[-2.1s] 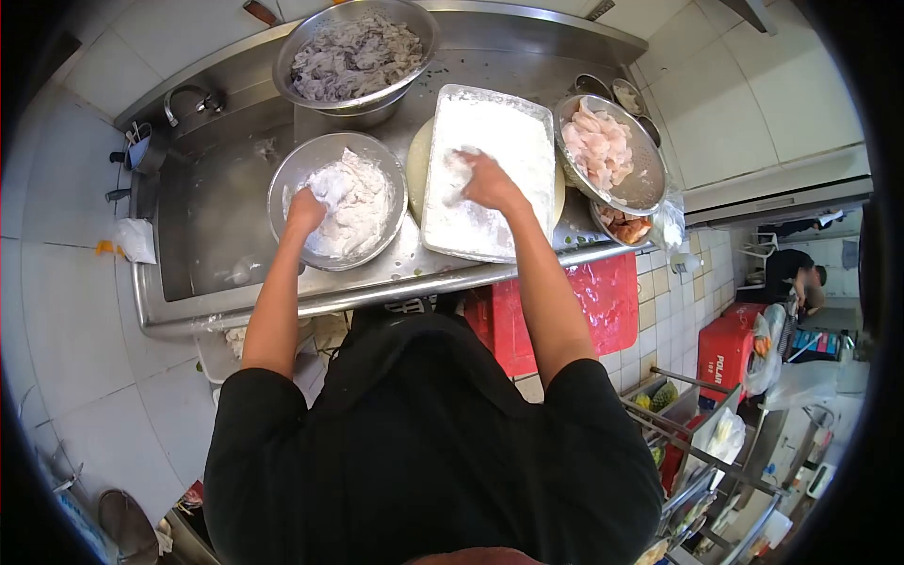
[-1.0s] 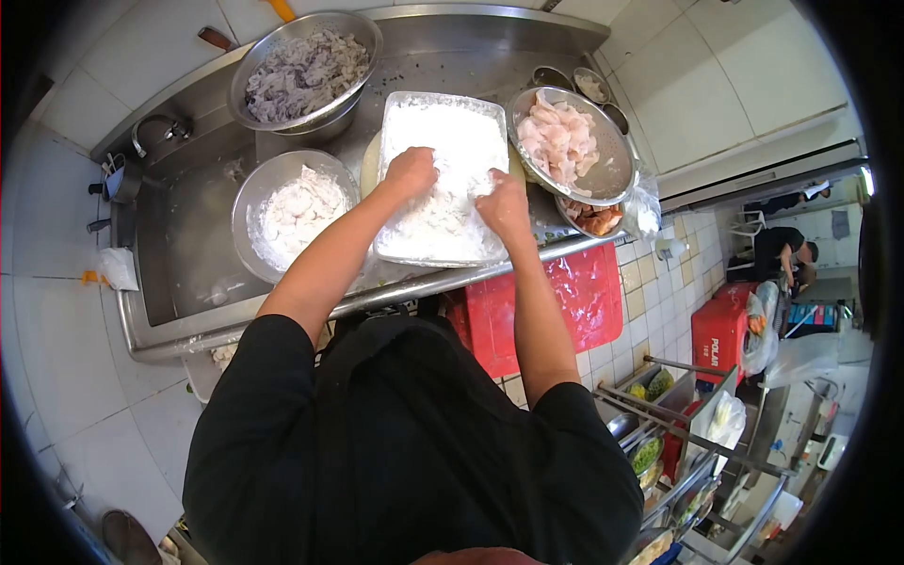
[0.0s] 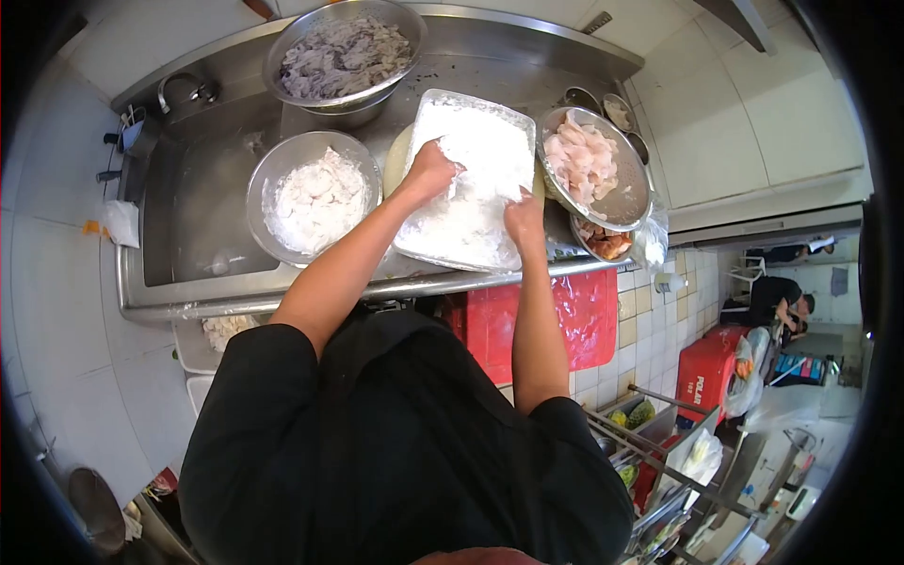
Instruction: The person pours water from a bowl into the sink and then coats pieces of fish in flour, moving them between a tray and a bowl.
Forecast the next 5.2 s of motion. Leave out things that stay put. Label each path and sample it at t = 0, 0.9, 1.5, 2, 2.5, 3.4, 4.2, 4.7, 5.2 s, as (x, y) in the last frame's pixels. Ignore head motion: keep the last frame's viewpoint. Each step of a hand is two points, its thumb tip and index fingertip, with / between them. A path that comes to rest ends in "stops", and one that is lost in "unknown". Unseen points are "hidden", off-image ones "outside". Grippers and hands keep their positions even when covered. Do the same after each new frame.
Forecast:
handful of flour-coated fish pieces: (483, 177) (325, 162) (324, 179) hidden hidden hidden hidden hidden hidden
large bunch of fish strips: hidden hidden hidden hidden hidden (584, 146) (600, 157) (605, 137) (478, 188)
left hand: (466, 166)/(465, 149) (300, 164)/(302, 158) (332, 196)/(324, 172) (400, 206)/(382, 208) (410, 210)/(391, 214) (573, 153)/(562, 156) (603, 140)/(586, 145) (601, 111)/(598, 116) (476, 148)/(472, 142)
right hand: (510, 201)/(511, 191) (355, 173)/(351, 157) (456, 209)/(468, 180) (479, 196)/(476, 178) (491, 188)/(491, 163) (597, 159)/(595, 166) (617, 161)/(602, 153) (625, 136)/(610, 124) (507, 187)/(506, 175)

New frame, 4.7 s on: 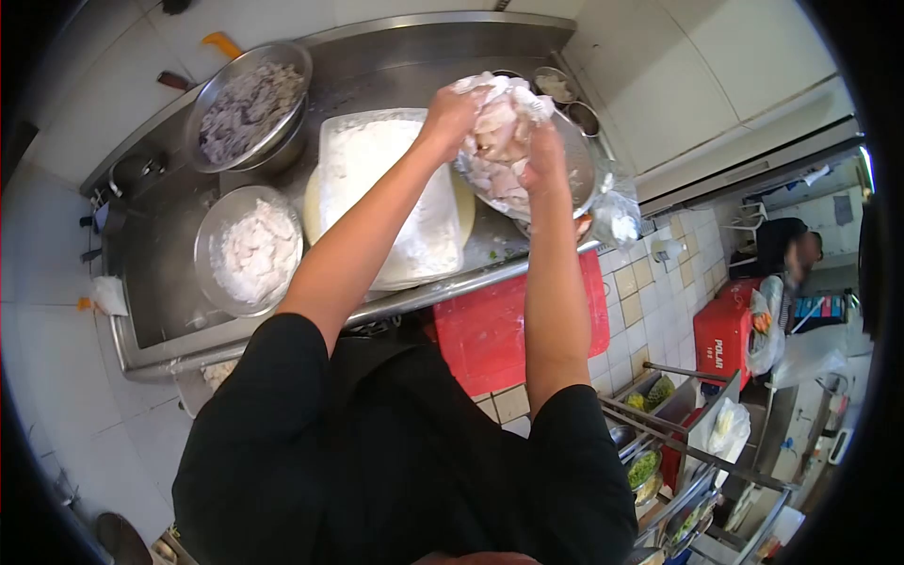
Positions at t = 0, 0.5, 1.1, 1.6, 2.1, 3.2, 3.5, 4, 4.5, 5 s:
large bunch of fish strips: (500, 119) (384, 210) (379, 182) (389, 194) (371, 205) (381, 188) (377, 199) (385, 178) (386, 178) (389, 151)
left hand: (484, 91)/(488, 97) (372, 169)/(371, 164) (384, 226)/(375, 182) (365, 159)/(358, 155) (362, 145)/(362, 163) (379, 143)/(385, 150) (370, 157)/(373, 160) (375, 147)/(370, 154) (383, 151)/(390, 149) (368, 140)/(371, 138)
right hand: (524, 110)/(505, 101) (411, 202)/(411, 189) (404, 215)/(402, 196) (408, 143)/(413, 134) (407, 170)/(388, 146) (395, 156)/(396, 136) (404, 192)/(406, 169) (414, 150)/(414, 134) (394, 171)/(397, 142) (417, 130)/(419, 118)

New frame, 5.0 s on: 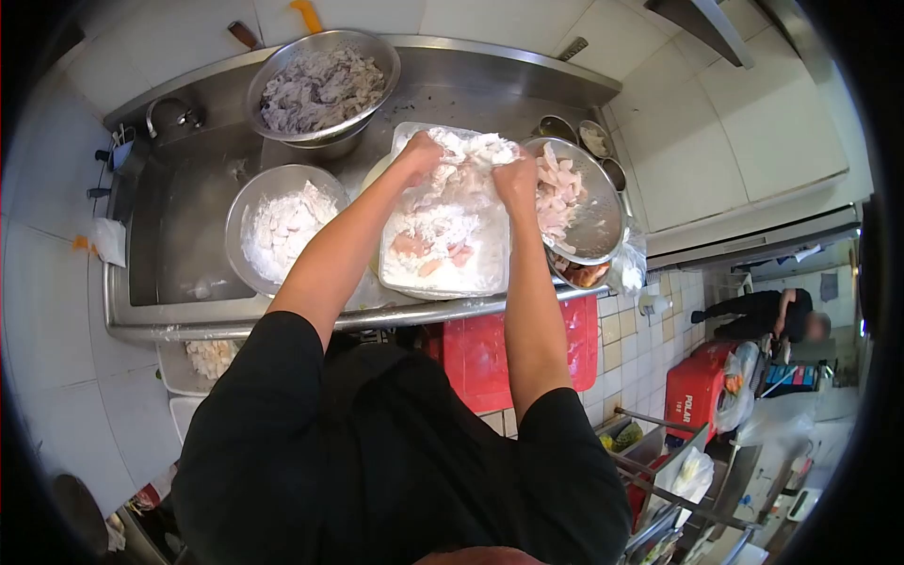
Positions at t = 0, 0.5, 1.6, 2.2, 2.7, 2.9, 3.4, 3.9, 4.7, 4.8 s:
large bunch of fish strips: (463, 169) (450, 183) (447, 196) (452, 189) (446, 196) (451, 186) (454, 177) (455, 195) stops
left hand: (444, 154)/(445, 153) (451, 136)/(445, 138) (459, 180)/(450, 178) (444, 184)/(447, 195) (462, 212)/(450, 209) (435, 192)/(422, 170) (440, 177)/(437, 176) (430, 185)/(417, 172) (430, 194)/(428, 180) (435, 213)/(430, 186)
right hand: (498, 158)/(500, 148) (495, 172)/(489, 152) (471, 195)/(473, 169) (468, 194)/(470, 173) (457, 233)/(467, 202) (467, 222)/(481, 190) (470, 188)/(476, 166) (493, 209)/(490, 193) (491, 212)/(492, 190) (482, 223)/(488, 204)

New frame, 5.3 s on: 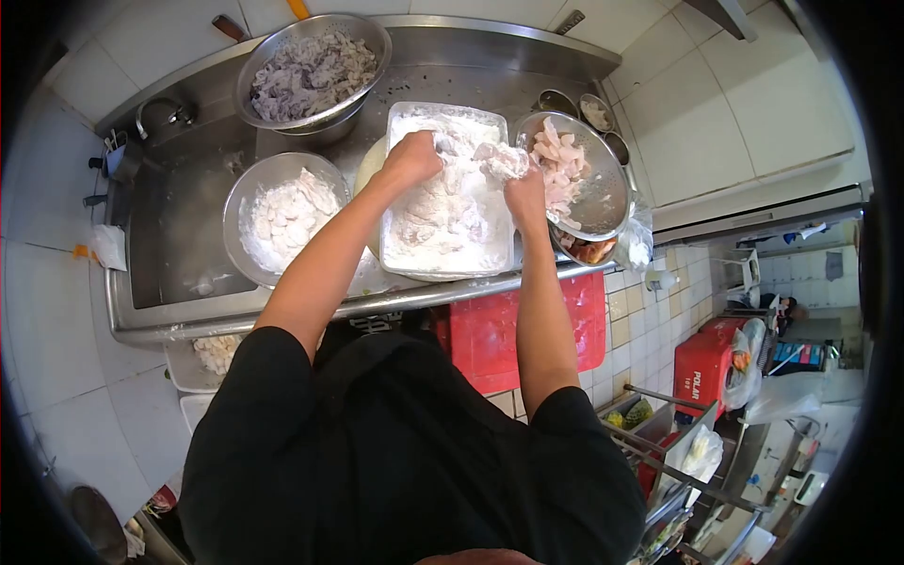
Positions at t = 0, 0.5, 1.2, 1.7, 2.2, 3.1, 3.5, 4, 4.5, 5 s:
large bunch of fish strips: (463, 167) (451, 183) (447, 173) (449, 177) (455, 180) (454, 178) (467, 194) (469, 187) (494, 210) (452, 208)
left hand: (430, 161)/(429, 149) (421, 167)/(418, 161) (427, 148)/(433, 146) (413, 208)/(410, 197) (424, 174)/(426, 168) (434, 154)/(425, 147) (431, 191)/(426, 187) (443, 167)/(442, 160) (413, 174)/(413, 167) (438, 183)/(444, 167)
right hand: (504, 171)/(500, 157) (475, 221)/(470, 199) (482, 193)/(479, 180) (477, 196)/(481, 181) (496, 188)/(488, 179) (480, 186)/(473, 171) (495, 199)/(486, 190) (479, 186)/(474, 176) (514, 203)/(504, 190) (481, 196)/(469, 185)

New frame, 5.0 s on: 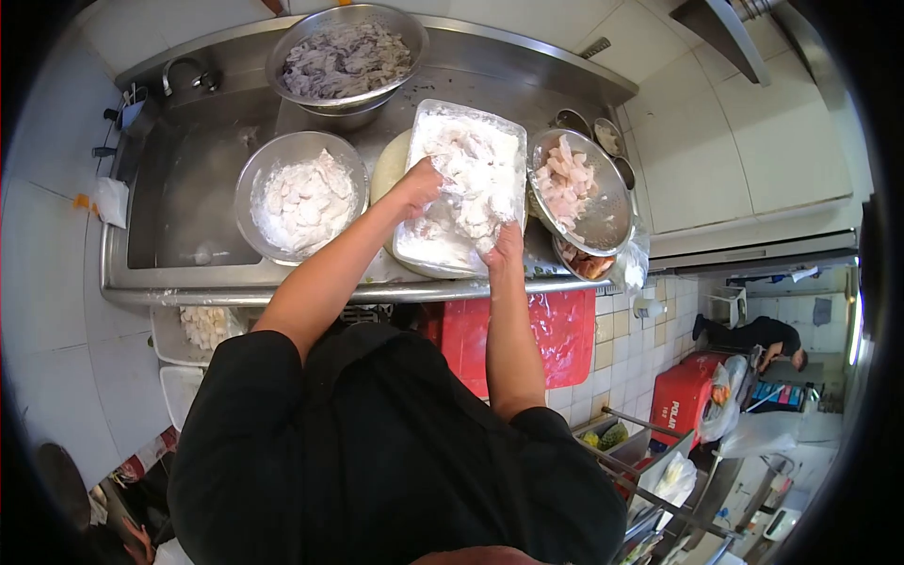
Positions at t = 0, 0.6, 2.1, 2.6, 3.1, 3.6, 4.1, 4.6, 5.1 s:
large bunch of fish strips: (470, 205) (355, 180) (470, 178) (471, 176) (461, 182) (464, 188) (466, 192) (466, 198) (452, 194)
left hand: (461, 179)/(468, 165) (307, 194)/(307, 192) (457, 191)/(456, 173) (451, 179)/(448, 166) (455, 181)/(458, 173) (462, 186)/(468, 182) (456, 182)/(457, 181) (459, 197)/(461, 184) (433, 180)/(435, 173)
right hand: (499, 198)/(488, 186) (345, 165)/(340, 157) (500, 207)/(500, 189) (511, 202)/(512, 186) (494, 207)/(497, 189) (495, 207)/(497, 189) (481, 208)/(482, 191) (496, 205)/(494, 192) (482, 212)/(486, 199)

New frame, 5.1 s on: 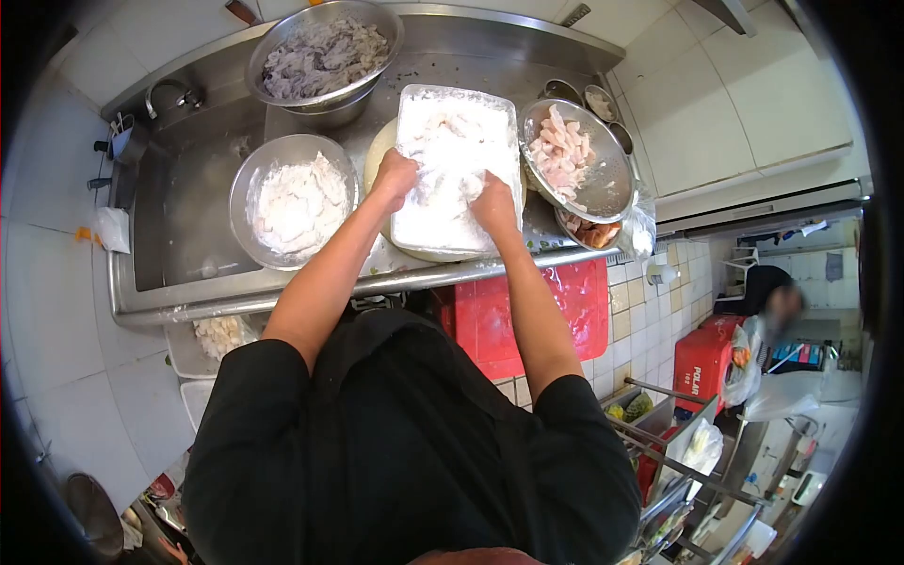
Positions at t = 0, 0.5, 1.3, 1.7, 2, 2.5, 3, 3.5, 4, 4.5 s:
large bunch of fish strips: (448, 177) (454, 183) (474, 179) (314, 161) (438, 126) (442, 126) (465, 152) (468, 158) (477, 150) (464, 154)
left hand: (424, 164)/(425, 156) (426, 168)/(426, 161) (427, 166)/(428, 148) (249, 186)/(249, 170) (285, 197)/(276, 175) (400, 153)/(398, 129) (466, 137)/(464, 136) (435, 149)/(430, 137) (454, 144)/(452, 134) (462, 145)/(462, 139)
right hand: (477, 190)/(481, 177) (484, 189)/(479, 175) (471, 173)/(457, 164) (332, 157)/(328, 141) (317, 194)/(306, 170) (465, 137)/(476, 112) (474, 146)/(476, 130) (504, 160)/(503, 148) (510, 165)/(509, 159) (498, 157)/(496, 143)

